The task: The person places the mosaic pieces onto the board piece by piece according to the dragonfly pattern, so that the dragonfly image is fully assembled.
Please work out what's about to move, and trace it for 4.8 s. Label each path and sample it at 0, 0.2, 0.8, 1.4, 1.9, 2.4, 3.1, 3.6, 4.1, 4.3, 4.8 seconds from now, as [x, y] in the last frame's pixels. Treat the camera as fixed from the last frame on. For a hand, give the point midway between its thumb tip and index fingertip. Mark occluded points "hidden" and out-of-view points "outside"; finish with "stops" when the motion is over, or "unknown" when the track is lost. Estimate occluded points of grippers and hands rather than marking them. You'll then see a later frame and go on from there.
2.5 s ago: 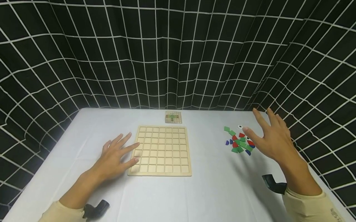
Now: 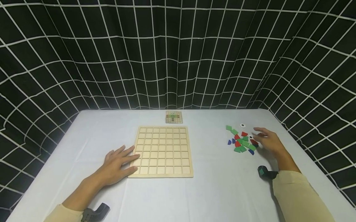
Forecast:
white googly-eye disc: [251, 137] [251, 137] [251, 136] [251, 136] [253, 136] [254, 128] [220, 125] [186, 122] [162, 121] [158, 123] [156, 130]
right hand: [258, 133] [257, 135] [257, 137] [257, 138] [257, 138] [257, 130] [223, 127] [189, 125] [165, 123] [161, 124] [159, 131]

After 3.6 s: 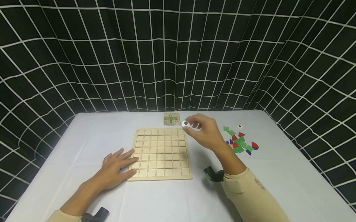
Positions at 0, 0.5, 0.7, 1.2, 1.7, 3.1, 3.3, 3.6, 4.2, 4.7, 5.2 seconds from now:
white googly-eye disc: [186, 123] [161, 123] [157, 124] [155, 132] [154, 137] stops
right hand: [188, 126] [164, 124] [160, 125] [157, 133] [157, 137] [183, 123] [197, 120] [221, 112] [247, 107] [247, 117] [245, 126]

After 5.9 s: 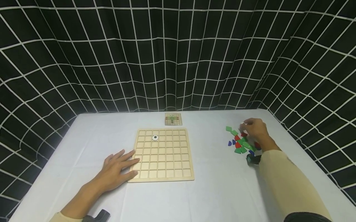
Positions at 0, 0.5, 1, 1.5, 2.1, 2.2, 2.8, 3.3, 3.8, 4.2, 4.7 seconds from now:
white googly-eye disc: [243, 125] [242, 115] [225, 119] [193, 122] [171, 125] [169, 125] [163, 129] [163, 136] stops
right hand: [247, 124] [245, 114] [228, 119] [195, 122] [174, 126] [172, 127] [165, 129] [164, 137] [164, 138] [166, 133] [183, 135]

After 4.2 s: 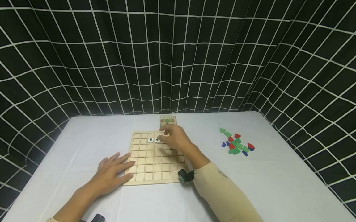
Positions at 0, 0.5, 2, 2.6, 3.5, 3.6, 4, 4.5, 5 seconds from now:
green quarter-circle tile: [238, 141] [238, 141] [238, 141] [238, 141] [238, 140] [238, 140] [240, 139] [234, 130] [220, 126]
right hand: [162, 134] [179, 136] [238, 134] [244, 140] [244, 141] [244, 141] [246, 141] [239, 131] [225, 128]

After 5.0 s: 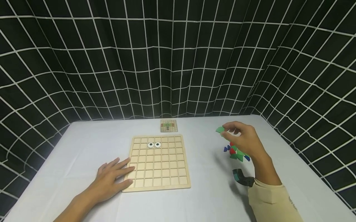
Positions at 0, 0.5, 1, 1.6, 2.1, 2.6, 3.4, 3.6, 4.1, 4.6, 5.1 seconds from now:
green quarter-circle tile: [220, 129] [195, 133] [168, 137] [150, 145] [151, 150] stops
right hand: [226, 131] [201, 134] [174, 138] [155, 145] [155, 150] [155, 150] [174, 145] [185, 146] [221, 138] [239, 138] [240, 147]

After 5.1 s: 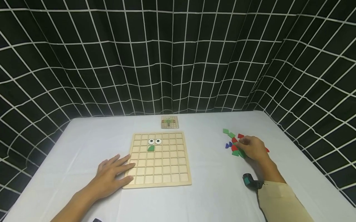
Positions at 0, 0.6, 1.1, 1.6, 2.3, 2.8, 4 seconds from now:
green quarter-circle tile: [237, 145] [239, 144] [241, 141] [228, 132] [194, 133] [170, 134] [158, 148]
right hand: [242, 144] [243, 145] [243, 141] [229, 131] [194, 133] [171, 134] [159, 147]

